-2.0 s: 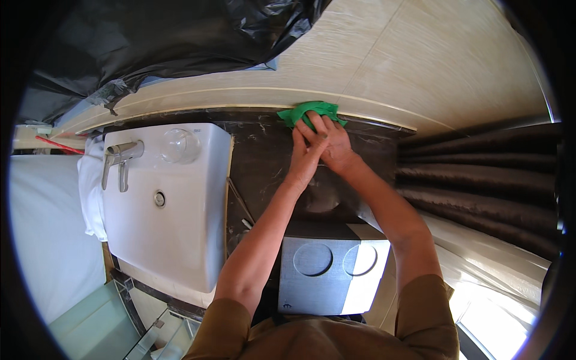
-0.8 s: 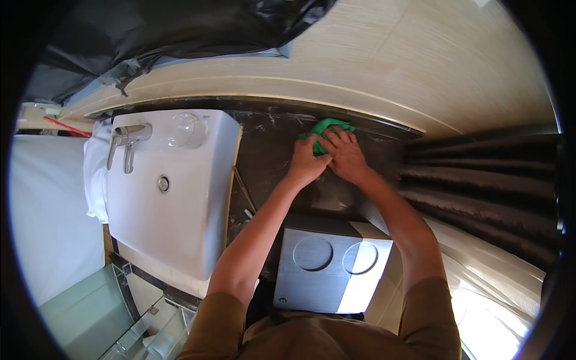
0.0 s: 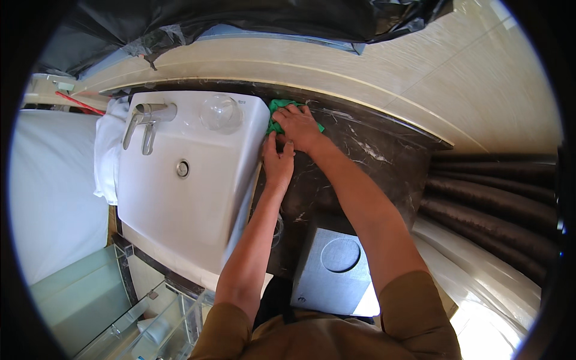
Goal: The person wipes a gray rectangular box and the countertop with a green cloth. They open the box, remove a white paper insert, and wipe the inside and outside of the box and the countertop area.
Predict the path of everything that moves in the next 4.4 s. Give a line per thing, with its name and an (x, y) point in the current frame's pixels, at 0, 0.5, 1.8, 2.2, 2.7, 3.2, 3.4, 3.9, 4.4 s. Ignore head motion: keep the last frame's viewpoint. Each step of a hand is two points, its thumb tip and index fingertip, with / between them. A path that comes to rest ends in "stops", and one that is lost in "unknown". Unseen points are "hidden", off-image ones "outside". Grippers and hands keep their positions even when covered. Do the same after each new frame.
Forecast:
green cloth: (288, 115) (306, 128) (398, 217) (388, 255) (401, 287) (385, 250) (386, 249) (372, 275) (386, 274)
left hand: (290, 142)/(274, 131) (312, 168)/(293, 147) (372, 251)/(370, 224) (371, 245)/(370, 220) (361, 245)/(370, 215) (349, 254)/(361, 225) (351, 253)/(361, 223) (346, 253)/(363, 221) (344, 252)/(361, 227)
right hand: (281, 139)/(276, 120) (306, 155)/(299, 133) (386, 232)/(394, 217) (371, 264)/(381, 252) (398, 289)/(405, 279) (374, 262)/(398, 250) (371, 259)/(395, 249) (345, 285)/(365, 275) (377, 285)/(395, 280)

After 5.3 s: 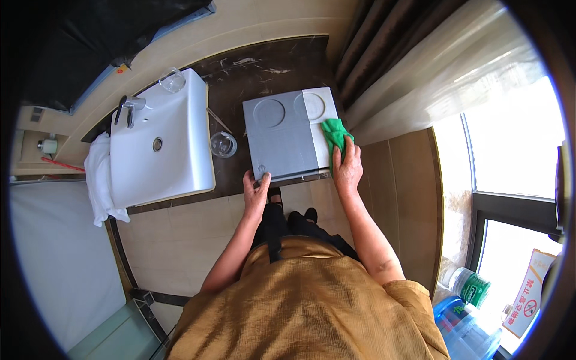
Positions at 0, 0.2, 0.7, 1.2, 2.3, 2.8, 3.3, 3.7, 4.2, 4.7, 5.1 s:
green cloth: (336, 137) (335, 134) (335, 137) (339, 161) (301, 202) (301, 215) (315, 213) (358, 195) (353, 193) stops
gray box drawer: (293, 178) (293, 178) (296, 176) (295, 177) (305, 194) (306, 195) stops
left hand: (267, 174)/(252, 168) (272, 173)/(259, 167) (274, 171)/(262, 165) (276, 175)/(272, 175) (273, 214)/(286, 213) (262, 211)/(281, 209) (281, 202)/(268, 189) (324, 197)/(308, 168) (340, 188)/(322, 173) (339, 189)/(328, 180) (334, 188)/(323, 175)
right hand: (336, 148)/(346, 136) (334, 148)/(345, 135) (335, 149)/(345, 137) (340, 166)/(351, 154) (313, 222)/(307, 206) (316, 222)/(307, 213) (326, 222)/(321, 208) (359, 200)/(363, 185) (354, 193)/(355, 183) stops

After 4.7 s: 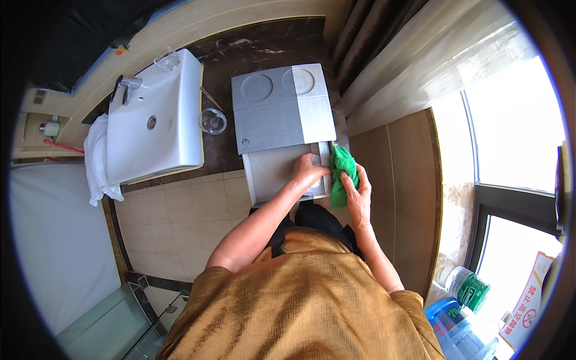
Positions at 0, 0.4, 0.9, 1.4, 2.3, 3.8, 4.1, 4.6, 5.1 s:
green cloth: (342, 173) (341, 172) (342, 173) (344, 172) (310, 159) (278, 161) (276, 173) (317, 173) (316, 156)
bunch of white paper packets: (318, 169) (319, 169) (319, 172) (321, 171) (255, 191) (253, 184) (249, 185) (256, 180) (259, 179)
left hand: (330, 171)/(320, 162) (325, 169)/(314, 156) (327, 164)/(316, 152) (329, 164)/(326, 155) (256, 201)/(257, 186) (260, 194)/(253, 184) (251, 189)/(246, 177) (260, 185)/(254, 178) (263, 185)/(257, 179)
right hand: (343, 173)/(346, 162) (342, 174)/(346, 164) (342, 173)/(346, 163) (348, 171)/(349, 162) (309, 184)/(310, 160) (271, 183)/(258, 167) (285, 199)/(267, 193) (321, 189)/(312, 186) (316, 171)/(312, 159)

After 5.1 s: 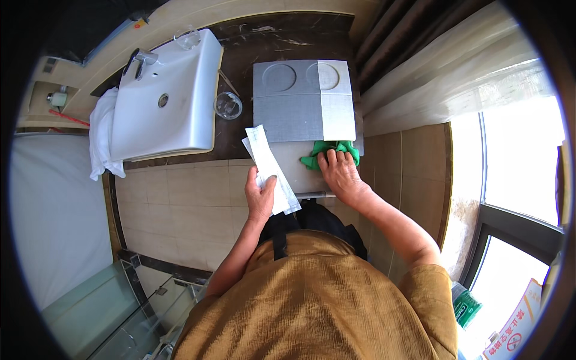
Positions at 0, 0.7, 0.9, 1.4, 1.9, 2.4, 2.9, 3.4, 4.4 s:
green cloth: (330, 154) (347, 158) (339, 169) (330, 177) (324, 190) (322, 198) (325, 207) (323, 222) (286, 235)
gray box drawer: (303, 167) (303, 167) (305, 167) (305, 169) (304, 176) (302, 179) (306, 186) (305, 206) (238, 220)
bunch of white paper packets: (270, 171) (271, 172) (270, 173) (261, 145) (279, 91) (283, 91) (278, 93) stops
left hand: (273, 177)/(267, 170) (272, 178)/(267, 169) (272, 177)/(266, 169) (265, 147)/(259, 138) (285, 95)/(275, 82) (287, 98)/(270, 64) (270, 182)/(254, 170) (266, 212)/(269, 201) (227, 237)/(231, 220)
right hand: (329, 169)/(325, 157) (332, 173)/(329, 169) (328, 188)/(328, 185) (318, 199)/(306, 180) (314, 206)/(304, 195) (311, 212)/(302, 202) (314, 223)/(305, 214) (316, 240)/(304, 225) (293, 238)/(301, 204)

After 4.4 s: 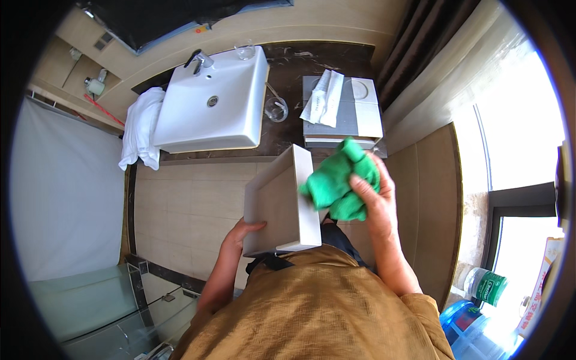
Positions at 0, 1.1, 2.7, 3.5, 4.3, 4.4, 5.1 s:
green cloth: (343, 182) (268, 210) (388, 156) (273, 199) (300, 172) (312, 167) (377, 155)
gray box drawer: (281, 202) (259, 165) (274, 173) (329, 165) (316, 174) (313, 176) (289, 156)
left hand: (265, 224)/(267, 212) (245, 197)/(251, 182) (205, 169)/(212, 135) (284, 191)/(268, 166) (262, 190)/(250, 164) (260, 190)/(247, 164) (219, 155)/(217, 135)
right hand: (350, 181)/(354, 156) (291, 233)/(267, 202) (379, 159)/(392, 128) (294, 218)/(262, 189) (329, 197)/(310, 155) (332, 192)/(314, 152) (377, 153)/(370, 133)

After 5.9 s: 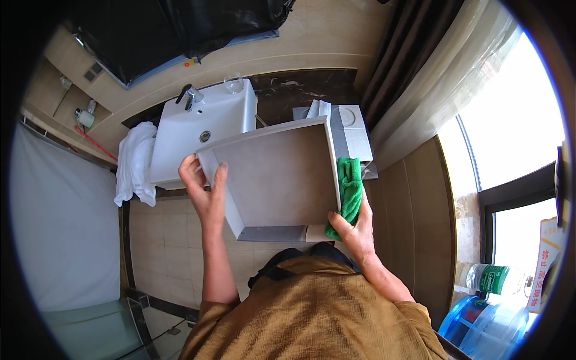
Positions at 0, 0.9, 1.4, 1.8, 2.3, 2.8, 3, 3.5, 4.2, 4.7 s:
green cloth: (347, 194) (297, 228) (266, 260) (298, 243) (363, 197) (275, 225) (307, 196) (377, 179) (379, 181) (393, 176)
gray box drawer: (275, 182) (265, 175) (297, 170) (299, 175) (286, 183) (310, 193) (294, 198) (288, 201) (296, 199) (306, 190)
left hand: (224, 164)/(197, 153) (244, 180)/(251, 164) (198, 189)/(205, 174) (196, 200)/(209, 174) (194, 203)/(206, 183) (220, 202)/(234, 177) (205, 196)/(230, 178) (198, 198)/(220, 183) (226, 201)/(231, 170) (275, 220)/(258, 188)
right hand: (332, 214)/(343, 180) (297, 246)/(302, 214) (279, 269)/(259, 264) (298, 253)/(291, 244) (366, 199)/(374, 183) (281, 241)/(267, 229) (319, 204)/(308, 184) (374, 165)/(376, 149) (362, 186)/(367, 159) (391, 169)/(395, 153)

